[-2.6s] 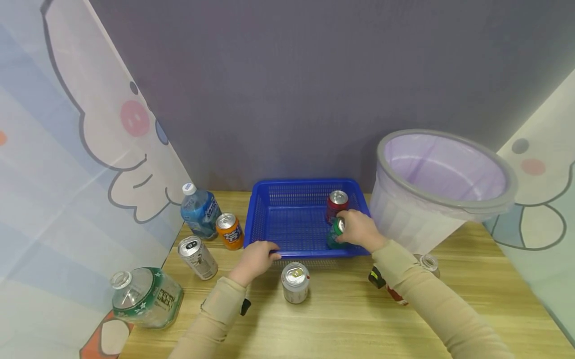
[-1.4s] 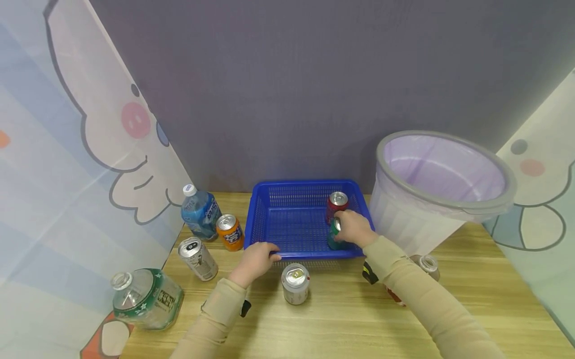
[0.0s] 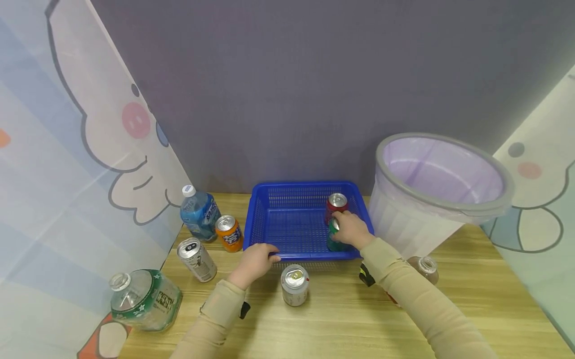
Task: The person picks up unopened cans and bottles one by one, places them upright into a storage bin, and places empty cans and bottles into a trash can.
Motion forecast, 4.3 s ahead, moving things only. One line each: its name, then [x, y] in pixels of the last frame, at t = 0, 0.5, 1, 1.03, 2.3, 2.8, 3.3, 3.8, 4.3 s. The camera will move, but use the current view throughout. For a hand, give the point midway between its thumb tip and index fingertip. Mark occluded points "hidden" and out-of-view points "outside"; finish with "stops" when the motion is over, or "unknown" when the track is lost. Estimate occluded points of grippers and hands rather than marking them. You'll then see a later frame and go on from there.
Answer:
right hand: [333, 229] [334, 229] [336, 232] [336, 232] [334, 252] [325, 261] [318, 270] [309, 280] [301, 284]

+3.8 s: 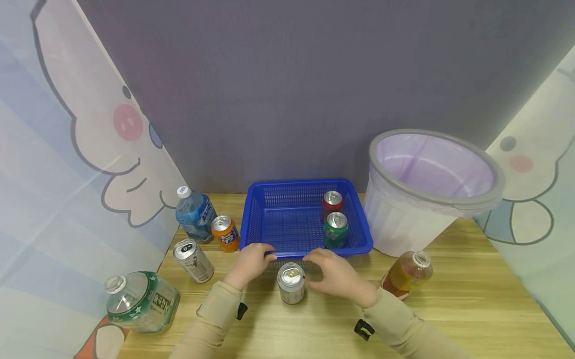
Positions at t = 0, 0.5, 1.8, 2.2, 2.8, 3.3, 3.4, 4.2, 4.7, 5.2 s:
right hand: [305, 278] [297, 281] [284, 285] [283, 285] [283, 287] [284, 288] [284, 287] [285, 287] [288, 287] [290, 282]

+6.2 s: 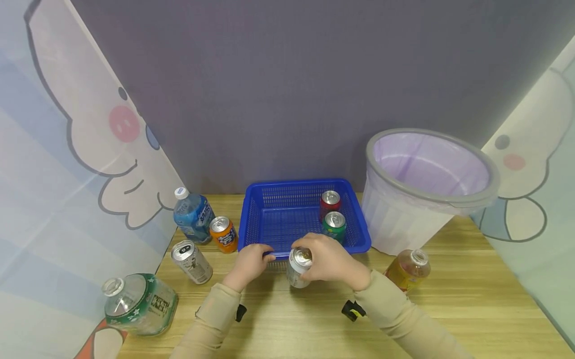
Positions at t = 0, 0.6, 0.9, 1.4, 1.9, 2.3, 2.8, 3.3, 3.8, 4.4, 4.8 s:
silver soda can: [300, 267] [301, 263] [298, 256] [300, 235] [306, 225] [310, 219] [306, 210] stops
right hand: [296, 267] [296, 261] [295, 253] [298, 234] [302, 221] [307, 215] [305, 208] stops

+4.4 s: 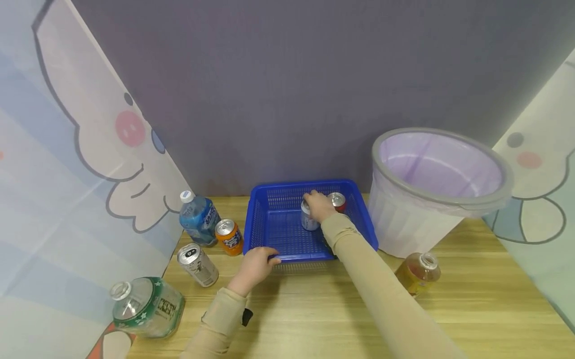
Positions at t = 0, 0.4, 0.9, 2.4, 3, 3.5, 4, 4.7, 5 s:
left hand: [278, 263] [278, 263] [278, 263] [277, 262] [276, 262] [277, 261] [277, 262] [264, 258] [249, 250]
right hand: [306, 211] [306, 210] [306, 208] [304, 216] [315, 252] [332, 260] stops

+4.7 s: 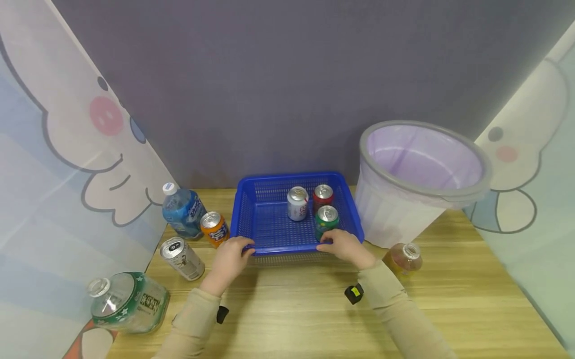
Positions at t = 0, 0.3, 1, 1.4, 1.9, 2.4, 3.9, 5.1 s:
orange Fanta can: [216, 229] [216, 229] [216, 229] [217, 231] [218, 231] [219, 230] [216, 230] [239, 216]
left hand: [251, 252] [236, 244] [210, 226] [214, 227] [213, 225] [214, 224] [209, 221] [235, 211]

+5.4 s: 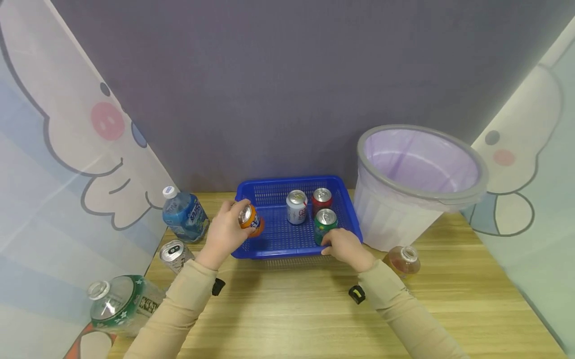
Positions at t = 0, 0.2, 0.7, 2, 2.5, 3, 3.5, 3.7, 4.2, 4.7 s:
orange Fanta can: [252, 221] [263, 227] [287, 230] [300, 230] stops
left hand: [249, 218] [262, 223] [289, 230] [304, 231] [305, 229] [305, 228] [304, 226] [303, 225] [290, 230] [286, 238]

